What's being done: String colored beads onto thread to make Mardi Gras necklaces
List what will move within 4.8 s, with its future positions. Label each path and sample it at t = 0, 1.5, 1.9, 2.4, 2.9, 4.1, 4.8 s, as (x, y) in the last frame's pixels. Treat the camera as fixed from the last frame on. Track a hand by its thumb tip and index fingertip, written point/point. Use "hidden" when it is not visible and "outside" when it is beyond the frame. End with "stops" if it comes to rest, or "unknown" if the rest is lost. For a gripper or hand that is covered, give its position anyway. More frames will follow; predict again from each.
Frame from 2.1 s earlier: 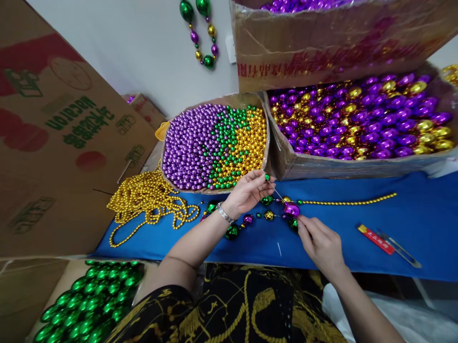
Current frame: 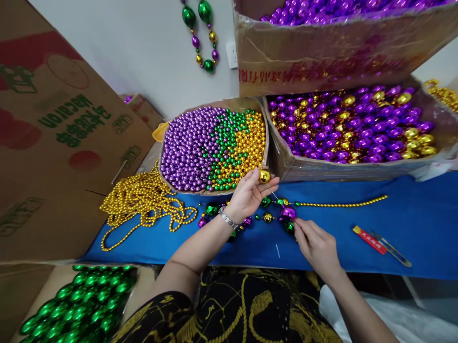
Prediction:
Mardi Gras bead necklace strand: (258, 212) (249, 212) (247, 212) (250, 216) (263, 215) (252, 214) (243, 213)
long beading needle: (279, 200) (287, 193) (272, 196) (276, 204) (308, 211) hidden (348, 198)
medium purple bead: (288, 213) (293, 211) (283, 214) (284, 215) (313, 220) hidden (258, 221)
small green bead: (281, 203) hidden (278, 206) (276, 205) (307, 213) hidden (267, 224)
medium gold bead: (264, 176) (284, 196) (269, 198) (267, 196) (304, 205) (321, 233) (273, 229)
small purple bead: hidden hidden (223, 171) (253, 186) (303, 197) (325, 233) (277, 236)
left hand: (259, 168)/(266, 171) (221, 173)/(225, 172) (227, 170)/(231, 167) (257, 182)/(258, 176) (302, 199)/(299, 192) (318, 245)/(319, 222) (225, 228)/(230, 214)
right hand: (296, 227)/(290, 220) (291, 220)/(290, 216) (287, 225)/(285, 221) (291, 227)/(288, 224) (312, 229)/(315, 221) (343, 222)/(340, 223) (335, 210)/(332, 214)

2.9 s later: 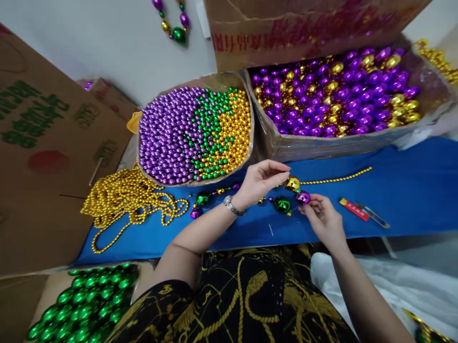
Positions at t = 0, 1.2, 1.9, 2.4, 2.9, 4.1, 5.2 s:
Mardi Gras bead necklace strand: (254, 198) (244, 199) (235, 199) (234, 198) (231, 198) (212, 203) (231, 198)
long beading needle: (298, 190) hidden (336, 173) (338, 175) (326, 172) (264, 203) (266, 188)
medium purple bead: (303, 197) hidden (251, 203) stops
small green bead: (298, 191) hidden (260, 207) stops
medium gold bead: (293, 184) (313, 208) (269, 208) stops
small purple bead: (288, 174) (315, 209) (272, 216) stops
large green bead: hidden hidden hidden hidden hidden (252, 188) (276, 196)
left hand: (290, 177)/(288, 171) (309, 220)/(310, 199) (219, 215)/(222, 201) unknown
right hand: (303, 206)/(306, 198) (332, 195)/(329, 197) (324, 186)/(322, 190) (323, 188)/(322, 191) (310, 196)/(309, 191) (277, 219)/(269, 213) (284, 213)/(279, 209)

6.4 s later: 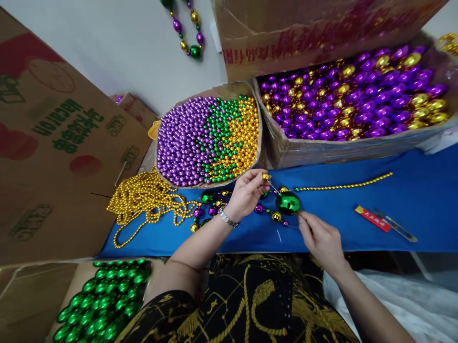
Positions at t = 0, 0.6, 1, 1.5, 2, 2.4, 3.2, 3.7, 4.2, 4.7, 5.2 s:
Mardi Gras bead necklace strand: (249, 205) (249, 197) (256, 196) (257, 197) (253, 200) (250, 201) (236, 200) (244, 200) (246, 200) (249, 202) (246, 199)
long beading needle: (279, 193) (317, 191) (323, 178) (317, 175) (292, 186) (289, 186) (289, 193) (285, 180) (279, 181) (286, 186) (328, 190)
large green bead: (288, 203) (308, 206) (298, 211) stops
small gold bead: (266, 176) (300, 187) (332, 197) (332, 197) hidden hidden hidden hidden hidden hidden hidden
medium purple bead: hidden hidden hidden (321, 116) (275, 156) (271, 159) (278, 177) (294, 194) (289, 196) (295, 198) (321, 207)
small green bead: hidden hidden hidden hidden hidden hidden hidden hidden (259, 156) (272, 169) hidden
left hand: (265, 175)/(265, 173) (314, 189)/(315, 189) (335, 126)/(336, 125) (319, 122)/(325, 108) (270, 152)/(273, 150) (265, 156)/(269, 154) (281, 180)/(279, 172) (240, 146)/(244, 144) (256, 154)/(261, 151) (276, 170)/(277, 160) (335, 198)/(335, 199)
right hand: (301, 220)/(295, 214) (319, 207)/(316, 196) (323, 198)/(316, 192) (322, 203)/(317, 195) (307, 209)/(300, 200) (304, 210)/(297, 202) (299, 209)/(293, 201) (302, 208)/(297, 202) (298, 211)/(293, 205) (305, 212)/(300, 205) (311, 211)/(310, 210)

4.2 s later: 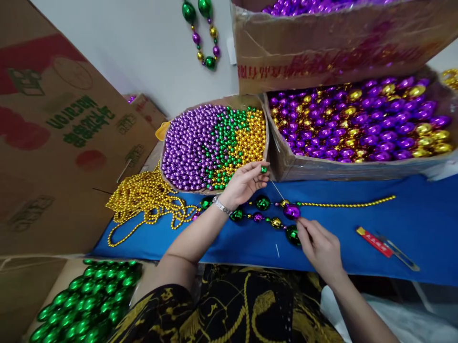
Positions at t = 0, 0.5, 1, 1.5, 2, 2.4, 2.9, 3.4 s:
Mardi Gras bead necklace strand: (247, 212) (250, 213) (247, 209) (250, 209) (247, 209) (284, 213) (274, 217) (275, 221)
long beading needle: (281, 195) (288, 201) (329, 209) (379, 218) outside outside outside outside
medium purple bead: (291, 212) (297, 215) (322, 226) (320, 222) (318, 218) stops
small green bead: (264, 170) (276, 184) hidden hidden hidden (339, 216) (339, 216) hidden
left hand: (262, 168)/(266, 164) (280, 185)/(282, 175) (337, 218)/(336, 219) (339, 223)/(332, 228) (335, 220)/(327, 225) (371, 203)/(362, 210) (370, 195)/(359, 201) (350, 190)/(342, 195)
right hand: (299, 228)/(294, 221) (305, 229)/(302, 221) (311, 227)/(310, 226) (370, 215)/(365, 222) outside outside (391, 197)/(383, 193) (382, 215)/(368, 191)

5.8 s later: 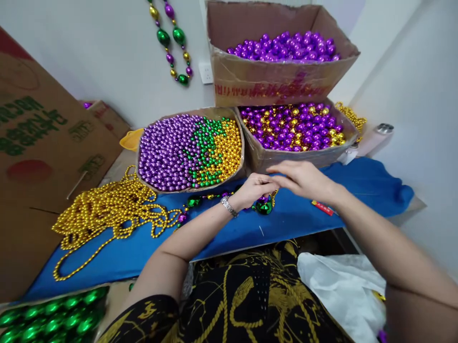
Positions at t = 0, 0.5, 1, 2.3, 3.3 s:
left hand: (283, 187)/(282, 190) (274, 189)/(281, 184) (266, 189)/(284, 186) (266, 190)/(266, 187) (254, 183)/(251, 192)
right hand: (270, 177)/(265, 173) (280, 196)/(277, 199) (272, 194)/(266, 199) (271, 192)/(272, 197) (284, 186)/(288, 192)

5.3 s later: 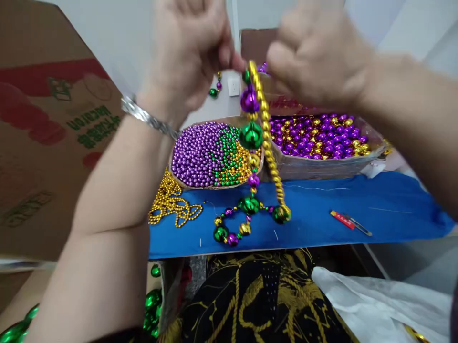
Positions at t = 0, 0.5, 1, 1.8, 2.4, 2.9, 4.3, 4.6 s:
Mardi Gras bead necklace strand: (256, 181) (272, 212) (275, 213) (270, 217) (271, 219) (260, 215) stops
large green bead: (251, 135) (275, 179) (280, 183) (278, 184) (277, 185) (277, 185) hidden hidden
medium purple bead: (250, 100) (283, 168) hidden hidden (277, 186) (270, 188) (258, 188) (254, 191)
right hand: (309, 50)/(284, 64) (289, 162)/(299, 167) (296, 183)/(297, 182) (286, 192)/(280, 192) (270, 215)/(268, 211) (278, 187)/(278, 190) (260, 184)/(261, 185) (257, 191)/(257, 196)

